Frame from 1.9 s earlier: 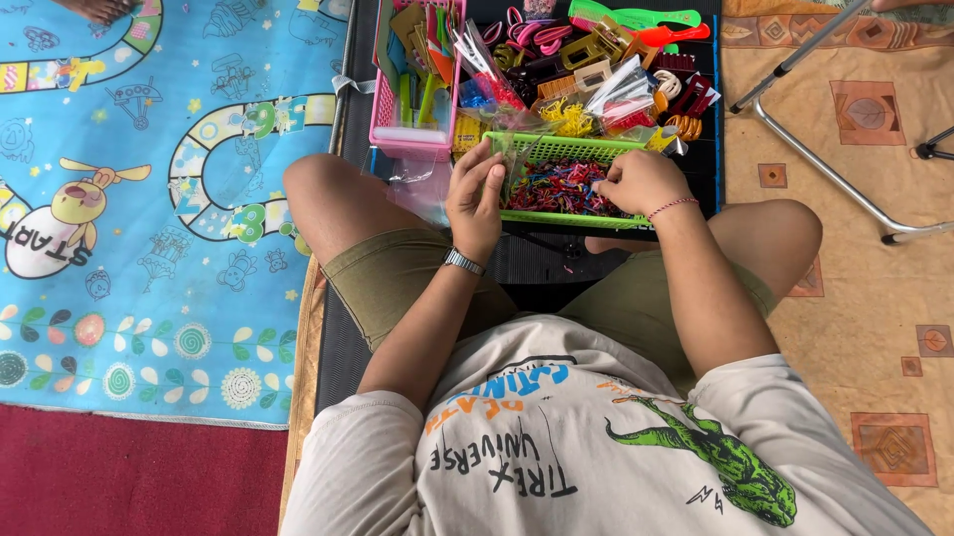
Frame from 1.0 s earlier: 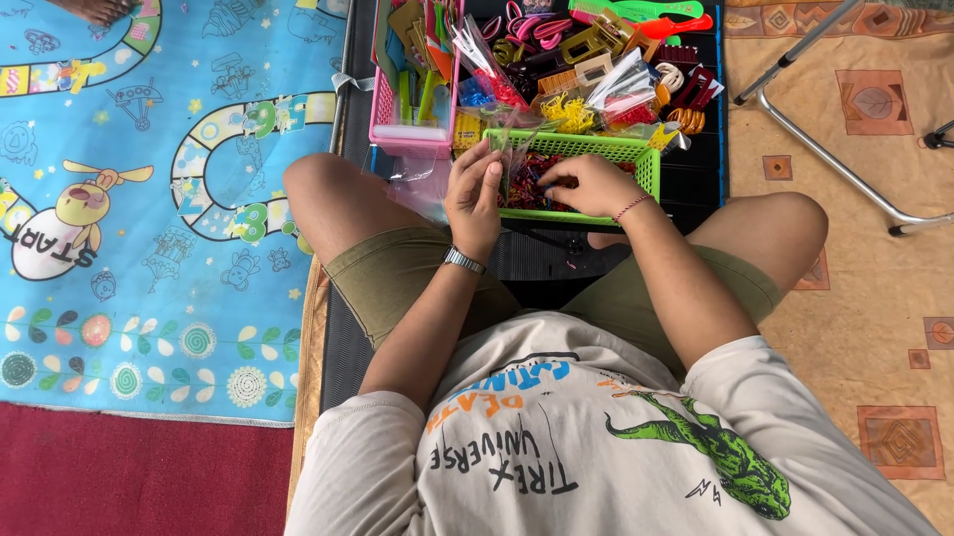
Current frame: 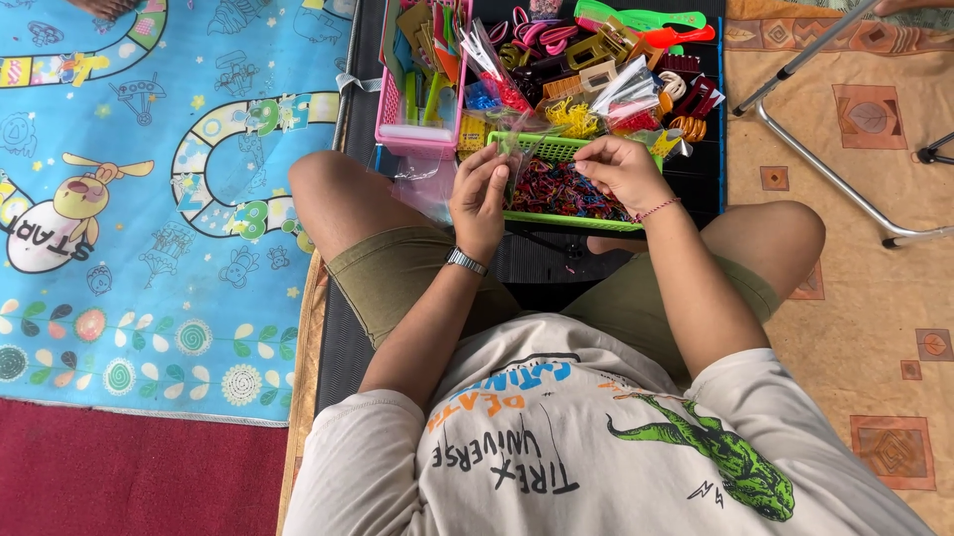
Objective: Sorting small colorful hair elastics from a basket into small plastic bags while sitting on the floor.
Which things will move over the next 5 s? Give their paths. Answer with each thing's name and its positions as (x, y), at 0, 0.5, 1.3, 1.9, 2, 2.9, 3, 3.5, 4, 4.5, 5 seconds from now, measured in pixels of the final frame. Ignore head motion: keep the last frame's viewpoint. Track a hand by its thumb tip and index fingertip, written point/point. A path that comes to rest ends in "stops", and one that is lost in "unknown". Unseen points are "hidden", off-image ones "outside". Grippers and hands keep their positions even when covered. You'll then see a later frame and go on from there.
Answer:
small clear plastic bag: (516, 153) (529, 159) (524, 149) (517, 151) (516, 150) (517, 150) (516, 150) (516, 150) (519, 150) (520, 150) (535, 156)
left hand: (502, 167)/(504, 152) (521, 176)/(517, 163) (512, 170)/(512, 159) (503, 167)/(505, 153) (503, 167)/(506, 154) (502, 167)/(506, 154) (502, 167)/(506, 154) (502, 168)/(504, 155) (502, 167)/(506, 154) (503, 166)/(507, 155) (519, 176)/(516, 164)
right hand: (576, 169)/(577, 159) (595, 124)/(603, 114) (603, 141)/(603, 131) (537, 180)/(531, 176) (548, 174)/(541, 165) (592, 161)/(583, 154) (587, 167)/(583, 161) (546, 170)/(548, 169) (588, 168)/(585, 164) (593, 161)/(589, 161) (573, 144)/(574, 138)

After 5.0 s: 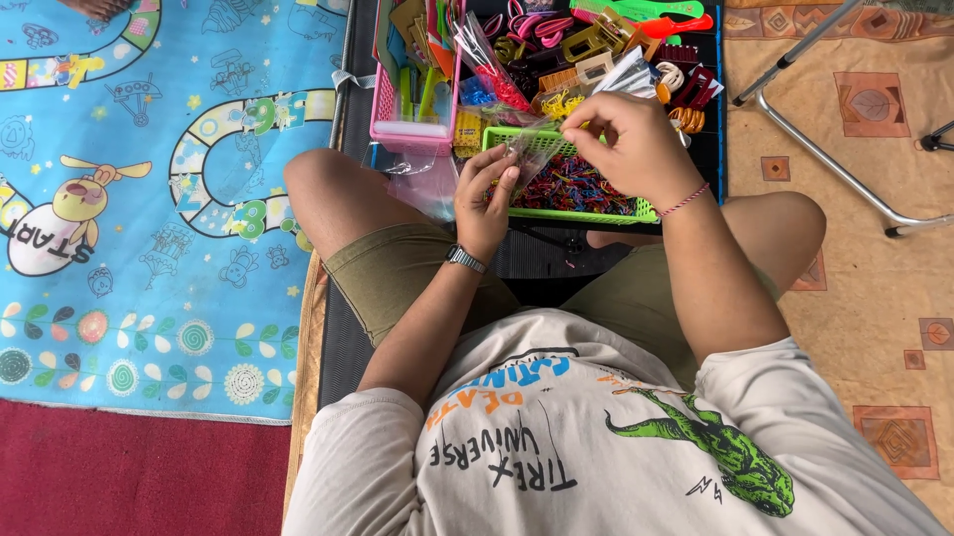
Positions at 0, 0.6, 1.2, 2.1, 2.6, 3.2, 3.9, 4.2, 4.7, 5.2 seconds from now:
small clear plastic bag: (532, 150) (509, 143) (511, 144) (512, 145) (513, 147) (514, 146) (518, 146) (518, 147) (526, 153) (527, 151)
left hand: (517, 172)/(514, 159) (492, 159)/(496, 145) (495, 161)/(498, 147) (496, 161)/(499, 147) (496, 163)/(499, 149) (497, 162)/(501, 148) (504, 164)/(506, 149) (504, 166)/(506, 152) (511, 170)/(511, 155) (515, 173)/(511, 161)
right hand: (571, 138)/(571, 132) (565, 162)/(555, 159) (594, 179)/(599, 165) (597, 175)/(592, 172) (554, 168)/(554, 165) (576, 142)/(575, 142) (581, 153)/(574, 150) (575, 192)/(571, 190) (601, 137)/(595, 135) (556, 121)/(552, 113)

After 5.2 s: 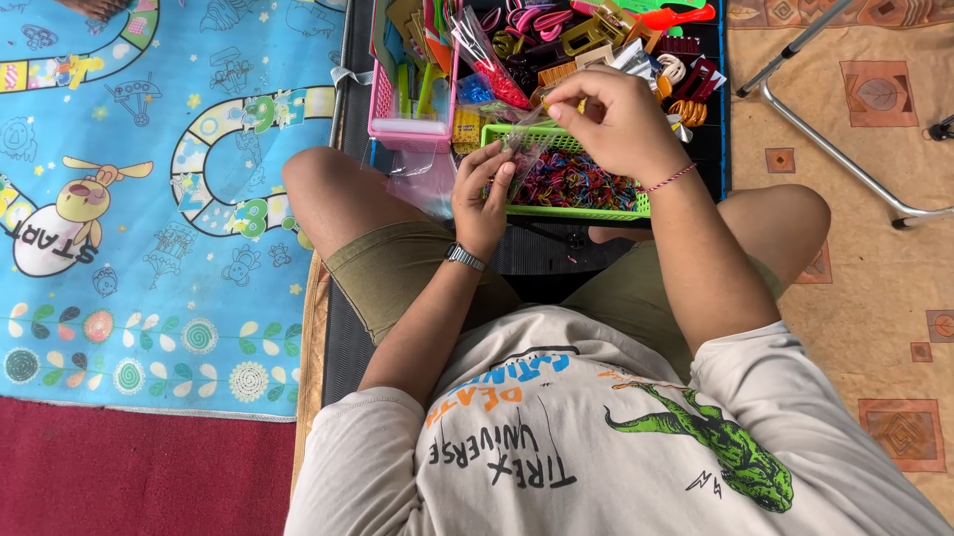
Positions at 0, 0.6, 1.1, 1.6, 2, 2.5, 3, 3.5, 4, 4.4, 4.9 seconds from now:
right hand: (553, 114)/(548, 105) (581, 162)/(575, 155) (564, 181)/(557, 168) (554, 164)/(549, 155) (582, 143)/(578, 137) (546, 124)/(534, 114) (599, 192)/(616, 172) (588, 153)/(574, 148) (579, 166)/(572, 161) (600, 166)/(592, 153) (545, 177)/(541, 174)

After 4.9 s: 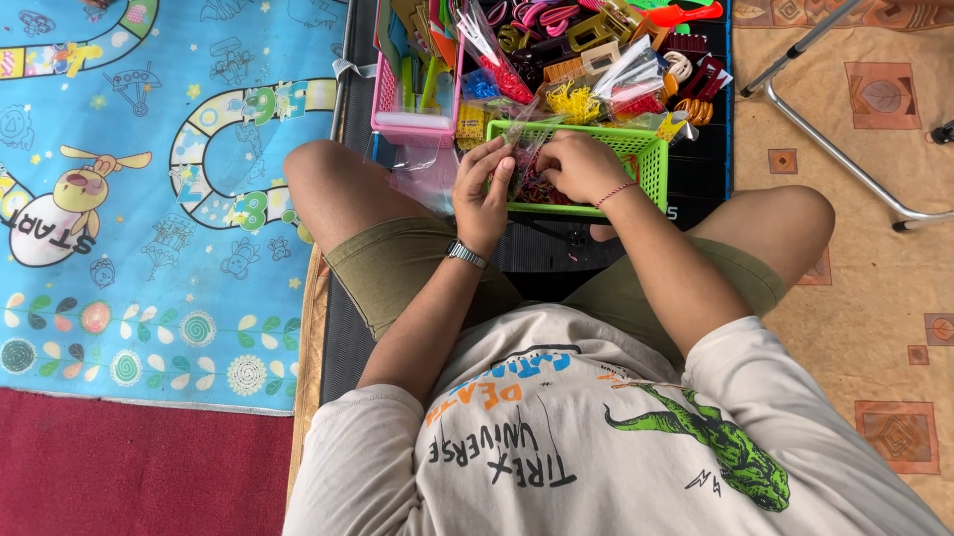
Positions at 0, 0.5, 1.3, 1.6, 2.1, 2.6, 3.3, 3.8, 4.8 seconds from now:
right hand: (548, 174)/(544, 171) (585, 164)/(584, 155) (591, 172)/(585, 167) (609, 180)/(606, 175) (583, 169)/(577, 166) (581, 171)/(579, 165) (600, 161)/(597, 171) (594, 151)/(590, 151) (600, 159)/(594, 159)

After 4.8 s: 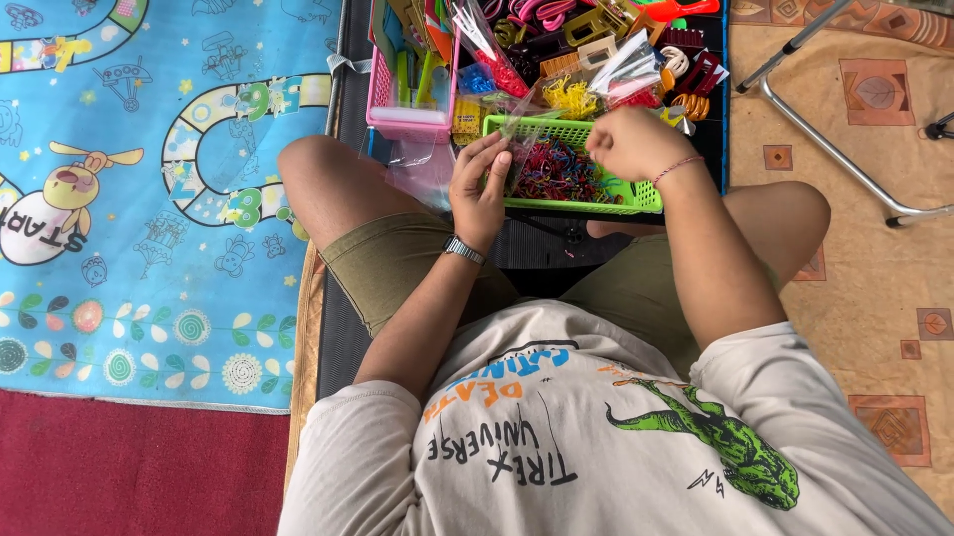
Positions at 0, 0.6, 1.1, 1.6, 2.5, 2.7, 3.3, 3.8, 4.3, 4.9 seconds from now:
small clear plastic bag: (520, 134) (521, 134) (520, 134) (518, 133) (519, 134) (521, 134) (525, 139) (534, 137) (620, 169) (521, 143)
left hand: (505, 155)/(505, 138) (505, 152)/(506, 137) (505, 153)/(506, 137) (503, 153)/(505, 138) (505, 154)/(505, 139) (506, 154)/(506, 138) (511, 160)/(509, 145) (520, 159)/(516, 146) (608, 191)/(610, 176) (498, 139)/(507, 131)
right hand: (599, 154)/(593, 154) (606, 159)/(600, 155) (613, 157)/(604, 157) (588, 150)/(586, 140) (596, 162)/(596, 161) (614, 149)/(612, 145) (545, 109)/(537, 106) (568, 102)/(568, 93) (632, 146)/(633, 142) (564, 183)/(564, 162)

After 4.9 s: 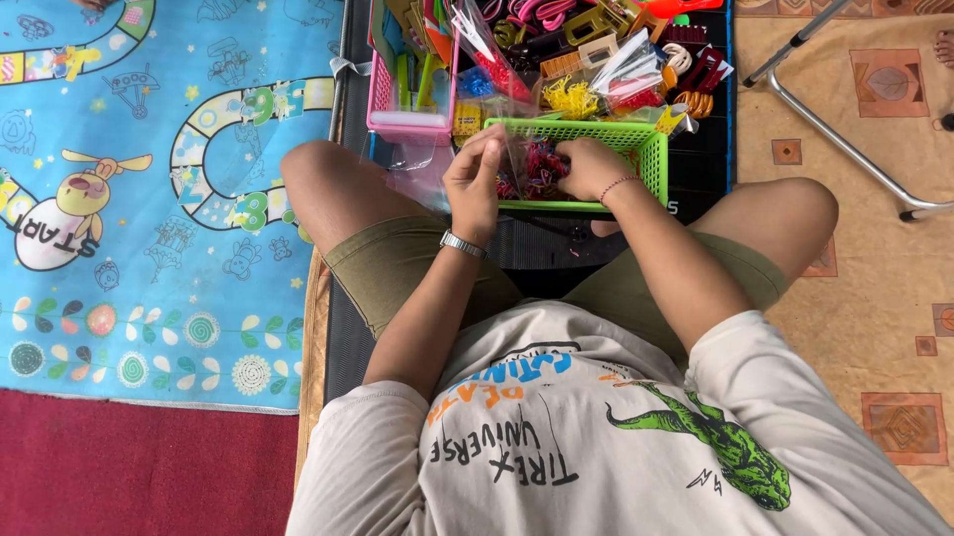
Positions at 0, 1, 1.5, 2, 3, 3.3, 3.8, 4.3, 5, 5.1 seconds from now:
small clear plastic bag: (516, 146) (508, 145) (506, 145) (509, 146) (508, 148) (510, 148) (518, 144) (544, 156) (504, 146) (515, 144)
left hand: (493, 143)/(501, 134) (489, 151)/(496, 140) (489, 151)/(495, 140) (490, 150)/(496, 139) (490, 150)/(496, 140) (493, 151)/(498, 141) (508, 159)/(507, 145) (518, 155)/(524, 148) (481, 141)/(471, 121) (493, 147)/(483, 124)
right hand: (560, 184)/(560, 163) (616, 150)/(606, 144) (590, 160)/(582, 153) (586, 168)/(582, 166) (600, 162)/(579, 144) (594, 163)/(587, 150) (542, 110)/(521, 98) (572, 135)/(551, 127) (569, 175)/(579, 155) (560, 176)/(570, 144)

